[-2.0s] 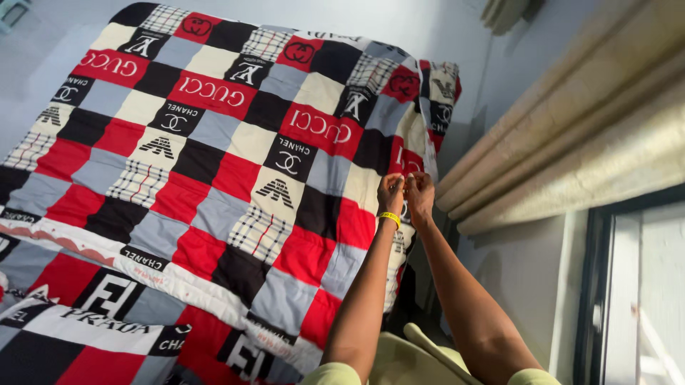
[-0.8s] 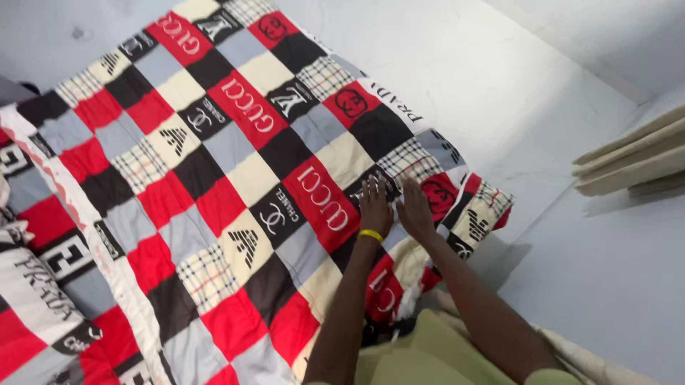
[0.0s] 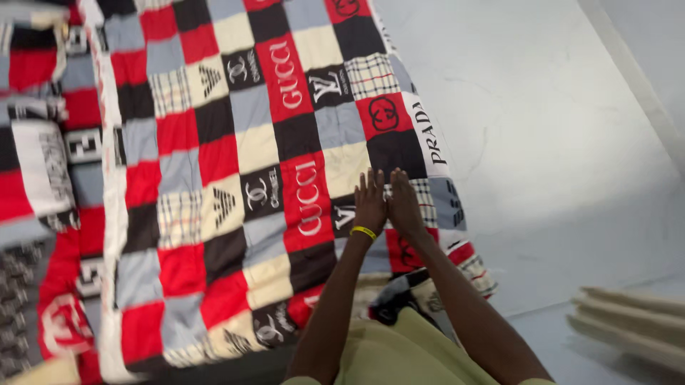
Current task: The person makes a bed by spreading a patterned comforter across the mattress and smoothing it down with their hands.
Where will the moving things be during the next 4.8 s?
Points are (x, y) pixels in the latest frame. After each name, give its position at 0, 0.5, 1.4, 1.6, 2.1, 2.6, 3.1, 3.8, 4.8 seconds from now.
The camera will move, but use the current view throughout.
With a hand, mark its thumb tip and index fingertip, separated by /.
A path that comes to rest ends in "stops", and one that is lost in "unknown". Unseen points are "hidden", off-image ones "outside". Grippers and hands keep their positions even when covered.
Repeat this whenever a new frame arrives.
left hand: (388, 199)/(380, 172) (377, 193)/(362, 171) (383, 212)/(362, 204) (398, 234)/(375, 231) (444, 257)/(424, 264) (454, 249)/(437, 254) (451, 256)/(436, 259) (466, 307)/(459, 327) (474, 205)/(458, 213)
right hand: (387, 195)/(395, 172) (383, 192)/(380, 167) (383, 205)/(364, 190) (399, 230)/(379, 216) (449, 254)/(428, 249) (461, 247)/(445, 248) (447, 254)/(430, 247) (469, 282)/(454, 281) (472, 195)/(457, 187)

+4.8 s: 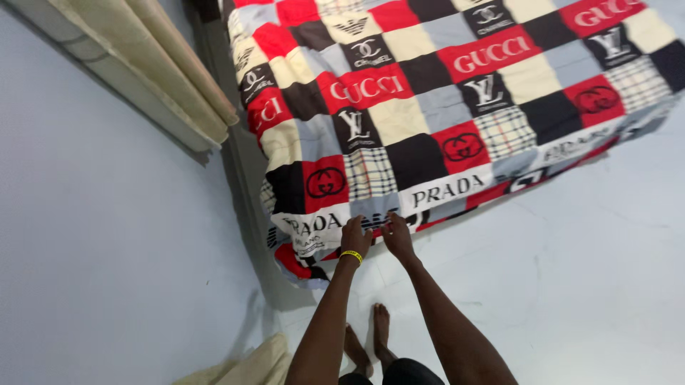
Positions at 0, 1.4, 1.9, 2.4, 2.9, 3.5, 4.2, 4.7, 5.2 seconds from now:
left hand: (371, 231)/(362, 216) (661, 154)/(661, 121) outside outside outside outside outside outside outside
right hand: (380, 225)/(387, 210) (678, 143)/outside outside outside outside outside outside outside outside

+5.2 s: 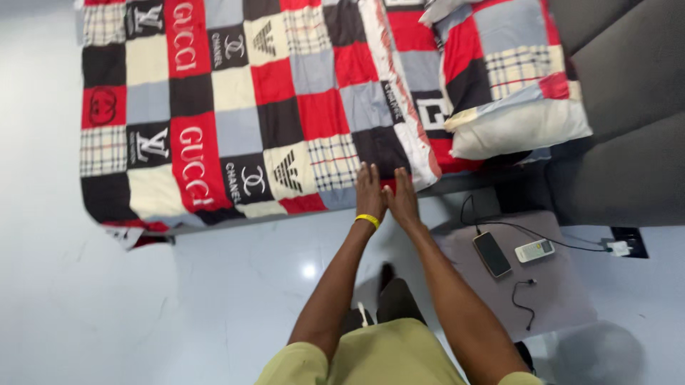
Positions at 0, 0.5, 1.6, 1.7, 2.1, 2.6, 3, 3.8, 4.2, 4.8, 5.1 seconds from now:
left hand: (385, 190)/(372, 166) (412, 181)/(393, 169) (380, 186)/(396, 190) (382, 187)/(392, 187) (421, 191)/(418, 192) (350, 221)/(353, 213) (346, 236)/(342, 237) (399, 213)/(396, 205) (410, 220)/(405, 212) (403, 235)/(406, 238) (368, 202)/(372, 204)
right hand: (386, 187)/(399, 170) (411, 178)/(420, 164) (420, 183)/(416, 188) (424, 179)/(420, 184) (458, 175)/(461, 177) (462, 199)/(462, 199) (459, 187)/(459, 189) (437, 174)/(434, 180) (429, 171)/(437, 162) (452, 192)/(460, 183) (405, 179)/(406, 172)

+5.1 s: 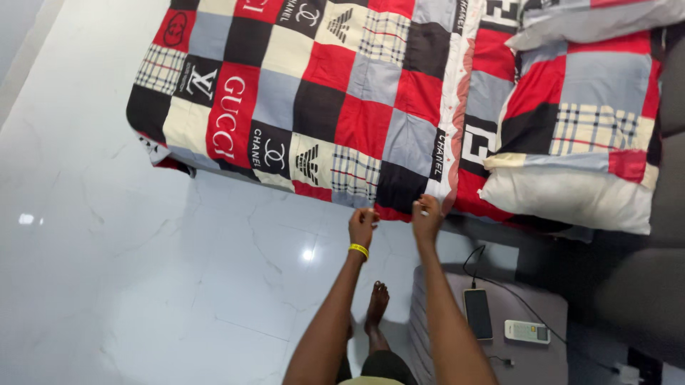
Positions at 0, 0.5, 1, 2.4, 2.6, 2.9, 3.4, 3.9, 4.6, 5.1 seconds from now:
left hand: (371, 207)/(374, 211) (266, 205)/(271, 204) (169, 190)/(177, 189) (178, 140)/(202, 138) (173, 148)/(186, 157) (126, 163)/(140, 168) (142, 177)/(140, 187) (199, 155)/(196, 150) (308, 175)/(308, 170) (388, 183)/(387, 177)
right hand: (417, 200)/(422, 193) (293, 198)/(296, 193) (197, 183)/(207, 175) (268, 177)/(261, 176) (260, 178)/(263, 175) (233, 187)/(245, 189) (227, 201)/(232, 204) (231, 176)/(237, 177) (335, 177)/(339, 177) (407, 188)/(408, 187)

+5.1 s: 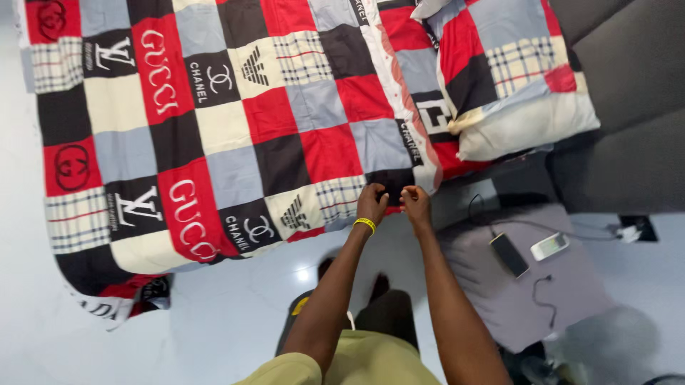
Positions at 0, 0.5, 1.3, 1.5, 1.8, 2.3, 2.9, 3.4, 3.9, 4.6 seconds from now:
left hand: (387, 194)/(382, 189) (416, 176)/(406, 167) (451, 173)/(438, 163) (432, 164)/(423, 159) (401, 156)/(392, 149) (348, 227)/(330, 211) outside outside outside outside
right hand: (405, 190)/(404, 188) (419, 165)/(420, 160) (447, 168)/(453, 167) (436, 159)/(443, 148) (405, 154)/(405, 142) (350, 227)/(343, 206) outside outside outside outside

